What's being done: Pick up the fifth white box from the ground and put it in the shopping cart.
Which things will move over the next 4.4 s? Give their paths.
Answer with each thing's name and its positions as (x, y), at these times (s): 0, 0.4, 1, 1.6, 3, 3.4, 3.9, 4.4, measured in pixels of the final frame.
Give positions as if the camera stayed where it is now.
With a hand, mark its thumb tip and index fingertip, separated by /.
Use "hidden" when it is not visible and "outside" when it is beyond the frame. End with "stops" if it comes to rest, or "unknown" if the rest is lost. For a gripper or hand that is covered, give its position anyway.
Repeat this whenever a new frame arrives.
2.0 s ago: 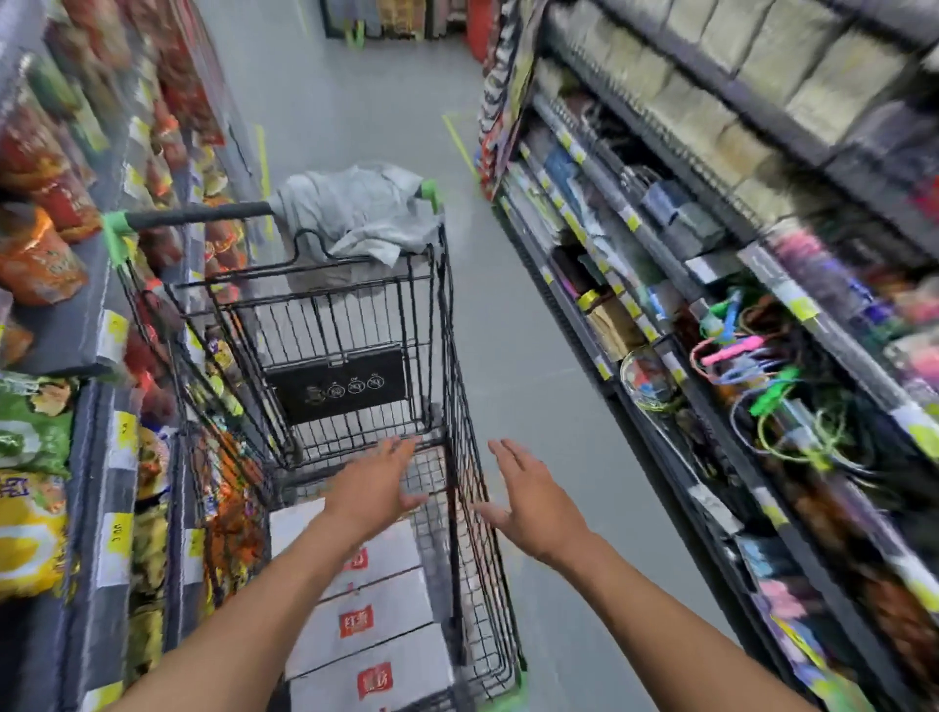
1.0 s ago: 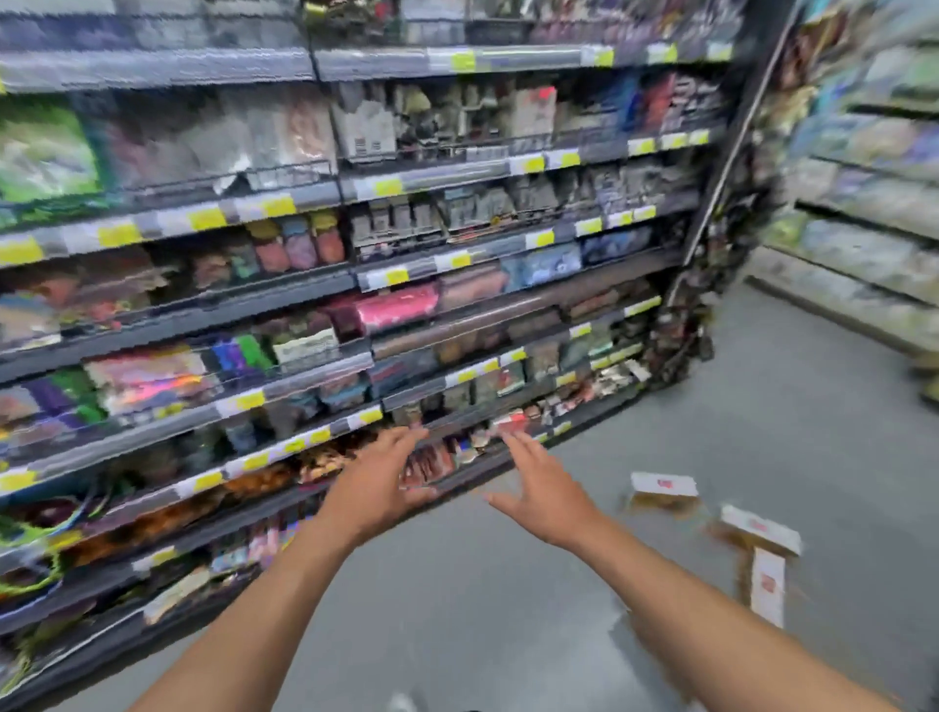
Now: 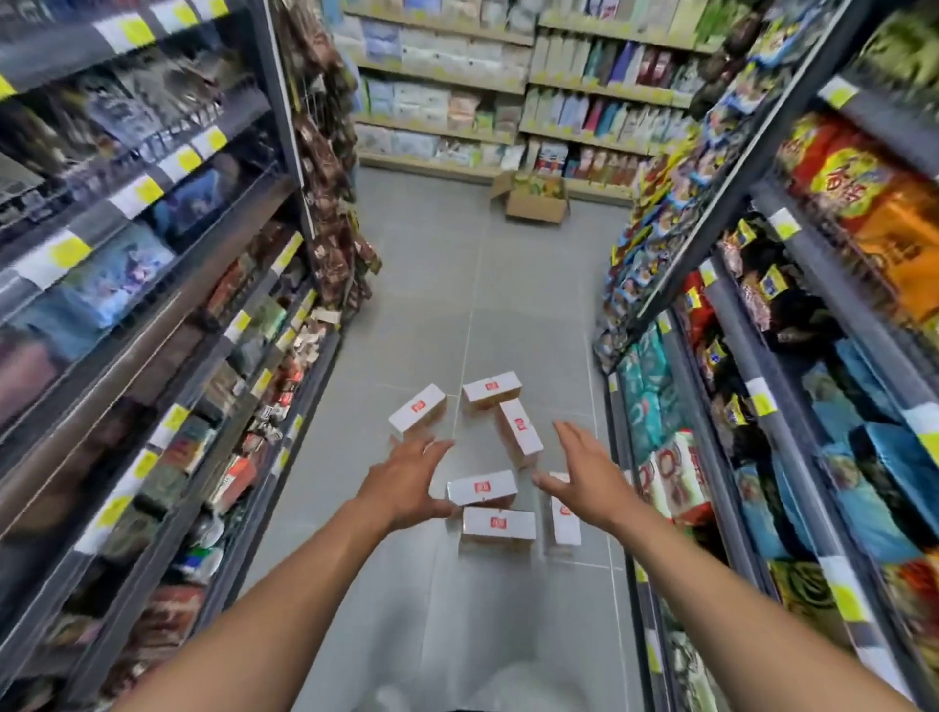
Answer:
white box with red logo: (499, 526) (499, 526) (499, 526) (500, 521) (516, 517) (528, 477) (580, 484) outside
left hand: (461, 507)/(451, 435) (502, 520)/(495, 462) (487, 501)/(488, 470) (474, 522)/(484, 495) (509, 506)/(515, 478) (505, 464)/(517, 439) (546, 456)/(593, 432) outside
right hand: (533, 473)/(555, 418) (567, 480)/(580, 434) (550, 507)/(551, 475) (517, 546)/(523, 520) (529, 532)/(537, 495) (548, 496)/(559, 453) (580, 515)/(624, 467) outside

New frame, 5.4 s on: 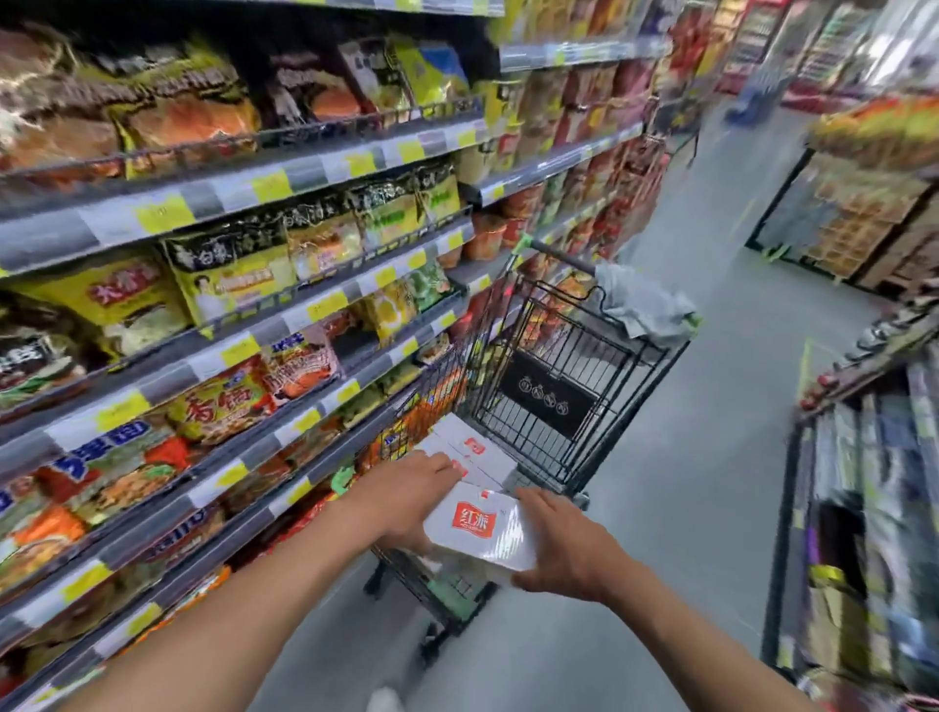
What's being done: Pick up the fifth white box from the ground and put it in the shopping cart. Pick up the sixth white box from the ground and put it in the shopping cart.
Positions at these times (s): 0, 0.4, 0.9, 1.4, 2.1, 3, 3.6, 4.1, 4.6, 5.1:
white box with red logo: (477, 527) (494, 452) (508, 402) (482, 429) (481, 437) (487, 432) stops
left hand: (449, 552)/(459, 474) (463, 443)/(488, 391) (498, 389)/(504, 365) (470, 420)/(479, 399) (473, 431)/(473, 412) (433, 488)/(385, 443) (393, 704)/(269, 682) outside unknown
right hand: (505, 573)/(513, 484) (505, 474)/(521, 425) (528, 412)/(541, 381) (497, 434)/(507, 421) (497, 437)/(512, 415) (451, 477)/(456, 403) (446, 659)/(383, 542) outside unknown

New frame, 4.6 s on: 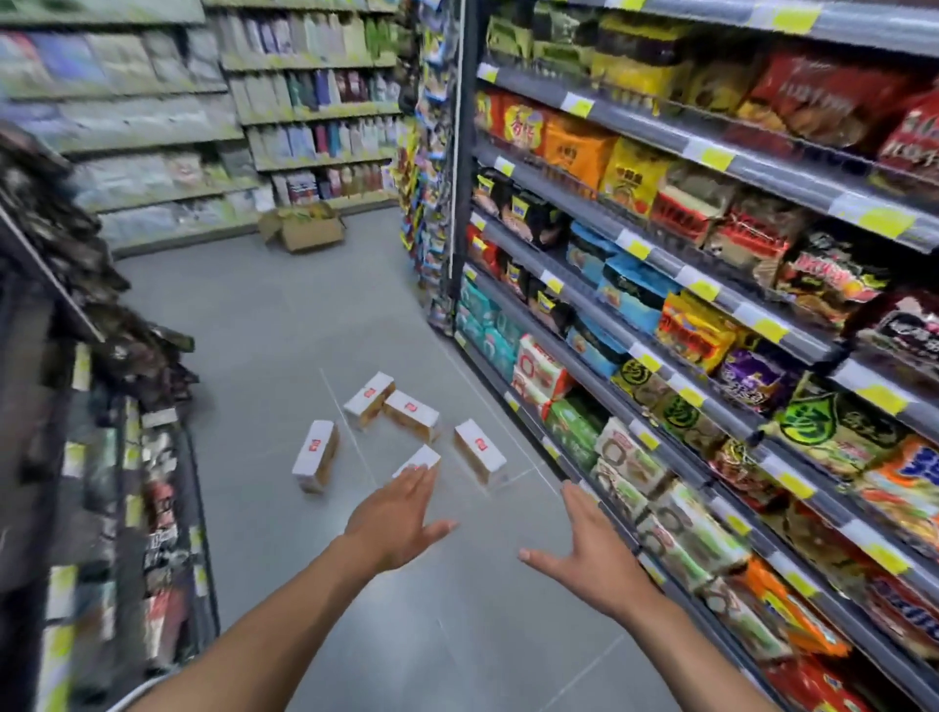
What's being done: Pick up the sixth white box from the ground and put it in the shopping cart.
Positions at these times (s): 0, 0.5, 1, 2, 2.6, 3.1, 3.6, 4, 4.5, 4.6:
white box with red logo: (420, 461) (420, 461) (420, 461) (410, 466) (397, 399) (406, 347) (531, 445) (728, 701) outside outside
left hand: (457, 513)/(433, 460) (411, 438)/(381, 403) (407, 426)/(378, 409) (413, 489)/(399, 469) (380, 416)/(388, 389) (379, 360)/(416, 335) (497, 443)/(562, 424) (686, 662)/(757, 565) outside outside
right hand: (519, 544)/(565, 473) (463, 427)/(484, 384) (436, 397)/(439, 372) (424, 470)/(422, 444) (417, 416)/(413, 385) (418, 381)/(441, 338) (526, 500)/(584, 453) outside outside outside

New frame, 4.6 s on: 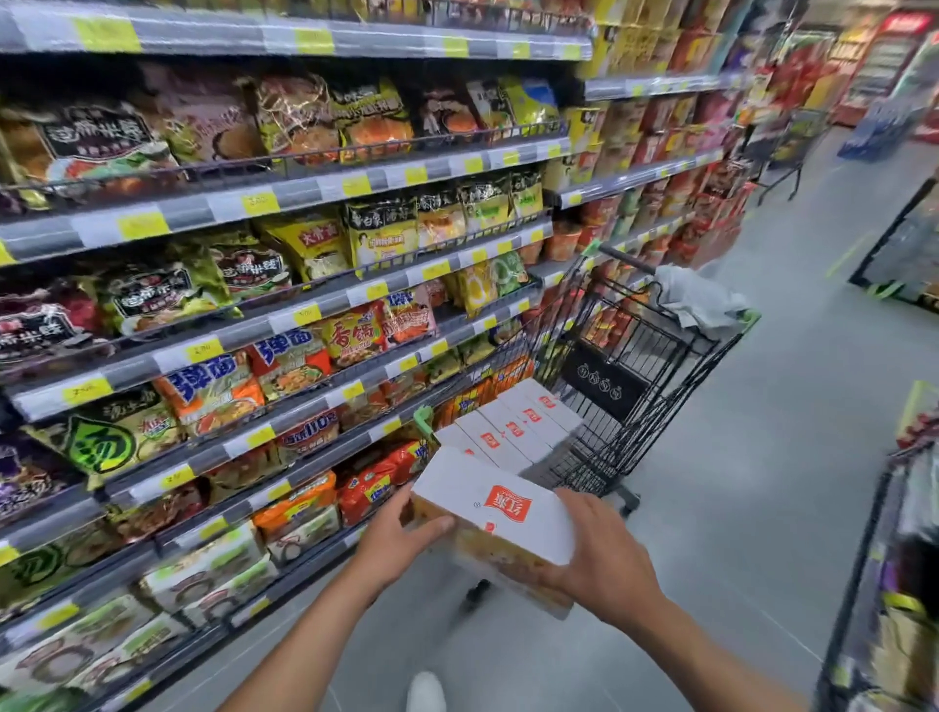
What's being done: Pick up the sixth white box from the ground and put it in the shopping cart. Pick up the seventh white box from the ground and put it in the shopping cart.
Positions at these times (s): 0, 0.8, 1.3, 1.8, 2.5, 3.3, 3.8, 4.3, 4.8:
white box with red logo: (494, 521) (510, 425) (491, 437) (475, 448) (477, 435) stops
left hand: (453, 520)/(436, 480) (468, 397)/(467, 371) (466, 399)/(457, 383) (463, 415)/(444, 396) (460, 404)/(439, 388) (312, 583)/(242, 590) outside outside outside
right hand: (516, 564)/(548, 488) (539, 401)/(572, 419) (528, 420)/(523, 442) (510, 436)/(501, 445) (505, 406)/(519, 409) (355, 516)/(340, 479) outside outside outside

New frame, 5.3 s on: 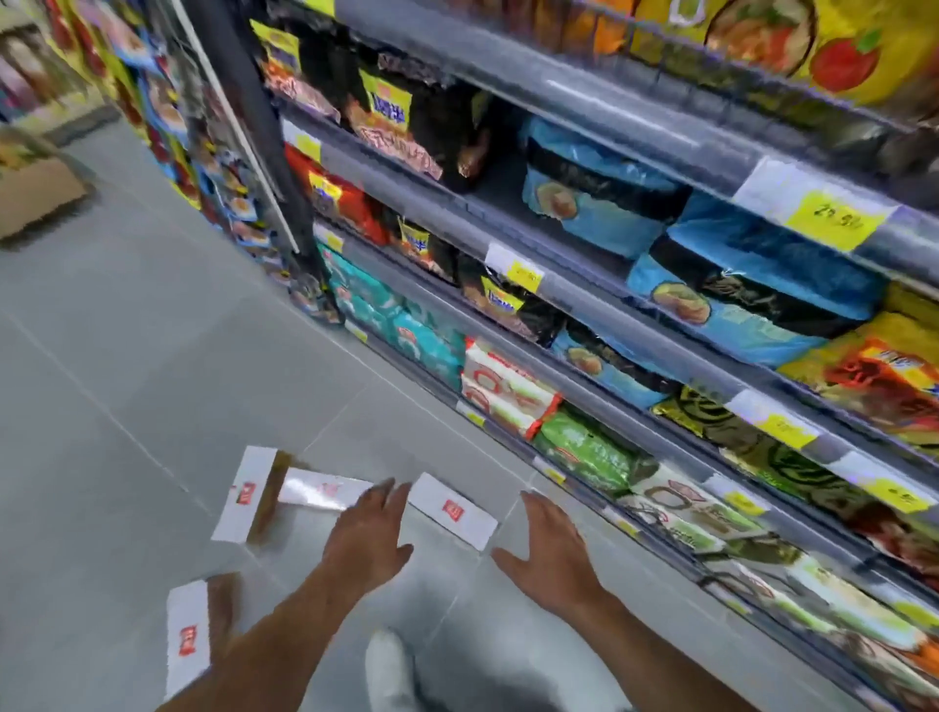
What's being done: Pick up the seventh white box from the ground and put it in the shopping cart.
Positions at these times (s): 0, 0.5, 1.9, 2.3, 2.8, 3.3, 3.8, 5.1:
white box with red logo: (452, 511) (456, 507) outside outside hidden hidden hidden hidden
left hand: (414, 538)/(403, 474) (417, 504)/(441, 470) outside/(743, 651) outside unknown
right hand: (494, 543)/(527, 486) (469, 532)/(485, 491) outside outside unknown

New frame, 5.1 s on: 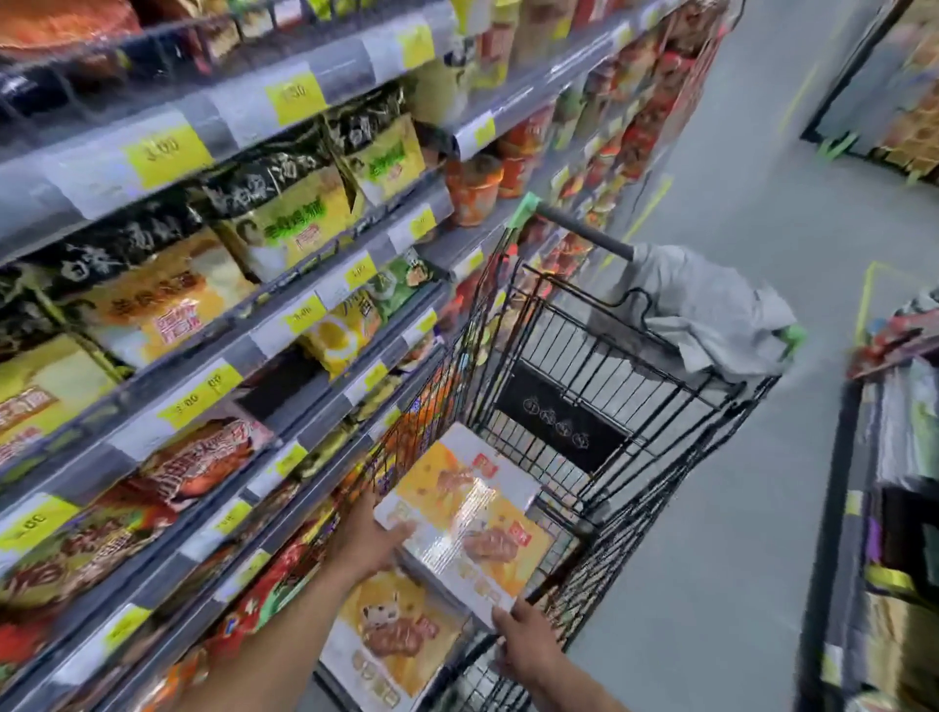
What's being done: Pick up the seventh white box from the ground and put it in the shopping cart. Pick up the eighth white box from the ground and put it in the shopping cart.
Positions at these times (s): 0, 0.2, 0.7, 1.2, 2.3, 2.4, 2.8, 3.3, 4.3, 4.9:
white box with red logo: (464, 531) (453, 525) (432, 516) (435, 518) outside hidden hidden hidden hidden hidden
left hand: (417, 519)/(375, 488) (410, 522)/(375, 500) (372, 546)/(350, 516) (380, 552)/(346, 523) outside outside unknown
right hand: (497, 615)/(498, 614) (487, 624)/(478, 625) (452, 613)/(459, 621) (465, 596)/(472, 602) outside outside unknown

